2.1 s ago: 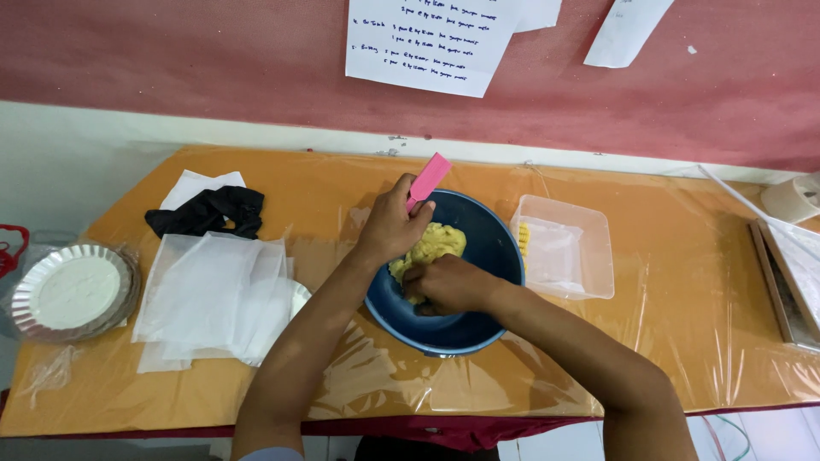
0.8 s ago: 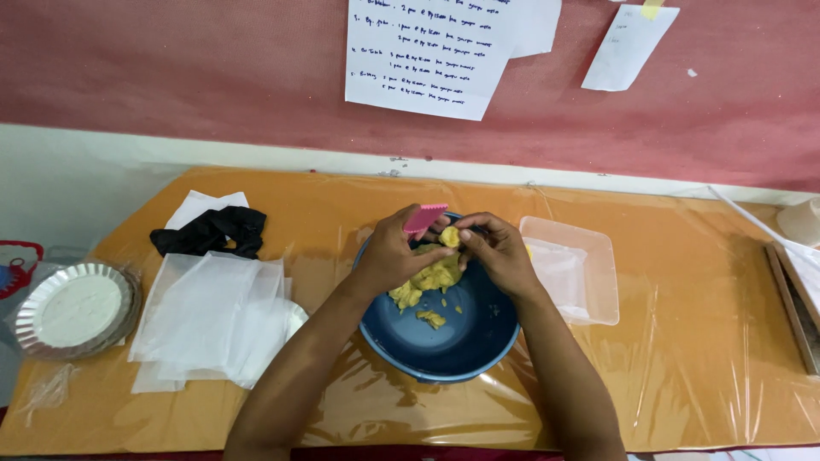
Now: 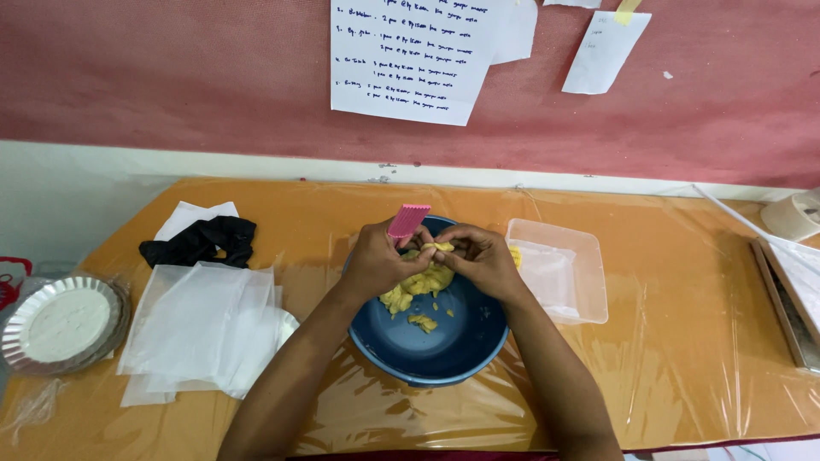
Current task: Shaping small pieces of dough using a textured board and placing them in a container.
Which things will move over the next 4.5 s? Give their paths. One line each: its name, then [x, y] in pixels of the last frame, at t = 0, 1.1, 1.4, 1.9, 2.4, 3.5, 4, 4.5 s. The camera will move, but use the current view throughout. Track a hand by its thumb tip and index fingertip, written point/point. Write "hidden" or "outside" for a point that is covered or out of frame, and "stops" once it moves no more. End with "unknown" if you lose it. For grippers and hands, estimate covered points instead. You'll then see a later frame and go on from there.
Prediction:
pink ridged board: [409, 223] [389, 212] [385, 214] [403, 226] [412, 237] [440, 270] [426, 224] [434, 233]
small yellow dough piece: [442, 247] [473, 229] [456, 232] [445, 240] [440, 248] [476, 216] [476, 212] [467, 239]
left hand: [432, 256]/[429, 240] [421, 242]/[412, 230] [420, 227]/[418, 213] [432, 247]/[432, 232] [438, 251]/[419, 256] [441, 291]/[421, 288] [426, 245]/[436, 243] [428, 253]/[441, 249]
right hand: [436, 256]/[437, 239] [467, 229]/[473, 225] [455, 237]/[458, 226] [444, 243]/[448, 230] [438, 254]/[441, 241] [491, 212]/[486, 207] [475, 223]/[482, 221] [457, 244]/[466, 230]

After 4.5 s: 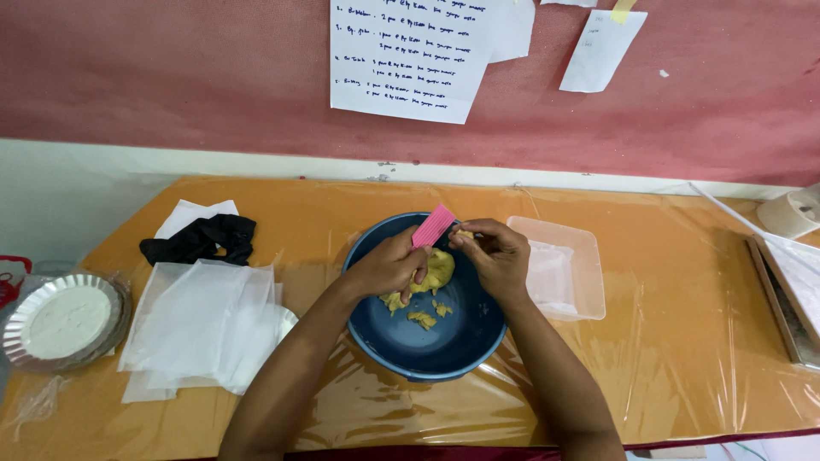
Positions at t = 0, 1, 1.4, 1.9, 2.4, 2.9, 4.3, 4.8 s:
pink ridged board: [432, 228] [430, 234] [439, 238] [445, 240] [442, 246] [443, 255] [454, 253] [458, 258]
small yellow dough piece: [464, 234] [436, 232] [448, 237] [452, 236] [451, 243] [455, 256] [461, 253] [461, 261]
left hand: [425, 248]/[439, 244] [428, 255]/[433, 255] [433, 261]/[435, 262] [433, 255]/[436, 266] [433, 261]/[438, 274] [431, 269]/[440, 278] [443, 268]/[446, 282] [449, 275]/[456, 271]
right hand: [454, 239]/[463, 226] [435, 242]/[437, 235] [442, 239]/[460, 222] [446, 243]/[448, 222] [451, 253]/[449, 224] [446, 263]/[445, 247] [471, 240]/[455, 261] [457, 242]/[457, 270]

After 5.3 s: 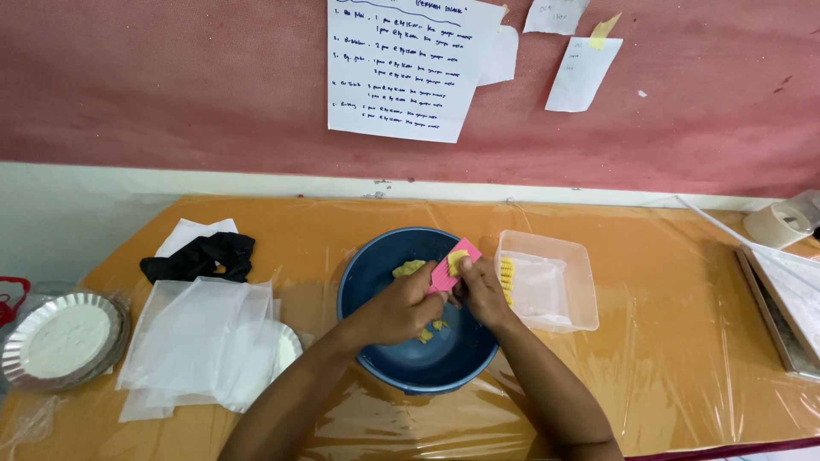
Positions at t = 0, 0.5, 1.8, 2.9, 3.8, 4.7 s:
pink ridged board: [452, 265] [454, 271] [456, 268] [470, 276] [468, 270] [464, 263]
small yellow dough piece: [457, 261] [461, 266] [460, 265] [474, 274] [474, 266] [468, 259]
left hand: [446, 292]/[443, 294] [440, 298]/[448, 293] [445, 297]/[454, 296] [460, 294]/[460, 303] [449, 287]/[451, 306] [449, 283]/[445, 301]
right hand: [465, 257]/[455, 292] [450, 261]/[452, 291] [448, 273]/[444, 288] [462, 265]/[455, 293] [456, 260]/[453, 289] [453, 259]/[451, 277]

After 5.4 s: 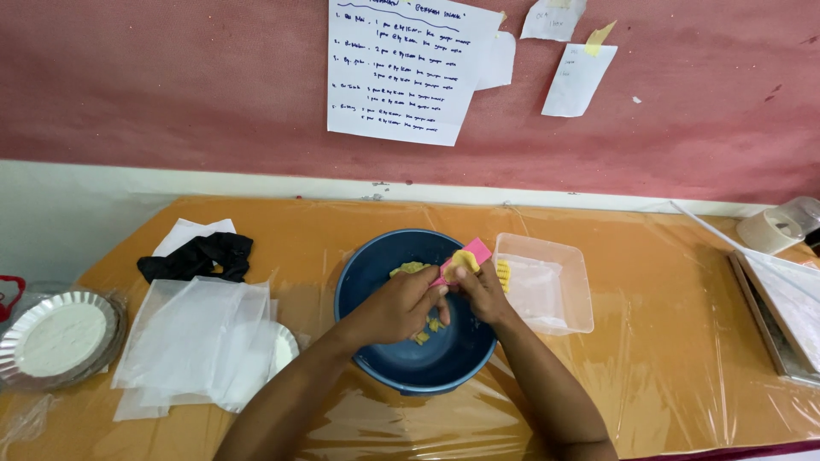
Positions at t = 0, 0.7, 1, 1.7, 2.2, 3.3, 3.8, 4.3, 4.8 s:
pink ridged board: [461, 262] [458, 261] [459, 257] [461, 262] [464, 261] [423, 248] [420, 251] stops
small yellow dough piece: [464, 261] [458, 262] [458, 261] [462, 265] [465, 261] [424, 251] [422, 253] [426, 264] [425, 261]
left hand: [449, 281]/[446, 300] [440, 285]/[447, 300] [445, 281]/[449, 297] [439, 290]/[456, 299] [443, 293]/[459, 289] [435, 252]/[432, 234] [431, 250]/[430, 243] [428, 283]/[429, 224] [430, 274]/[431, 216]
right hand: [457, 263]/[450, 278] [452, 269]/[446, 286] [459, 273]/[451, 285] [457, 272]/[452, 285] [456, 265]/[448, 279] [439, 261]/[427, 268] [441, 263]/[428, 273] stops

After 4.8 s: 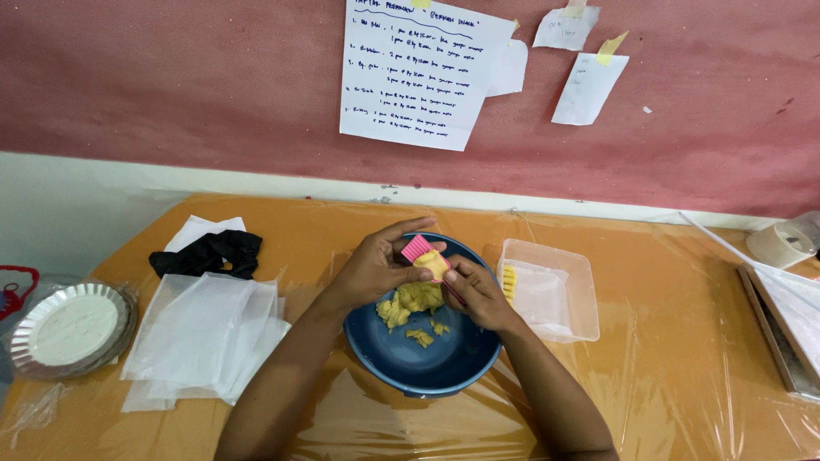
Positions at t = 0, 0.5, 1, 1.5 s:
left hand: [436, 278]/[439, 220] [432, 262]/[438, 243] [430, 259]/[433, 239] [451, 269]/[435, 245]

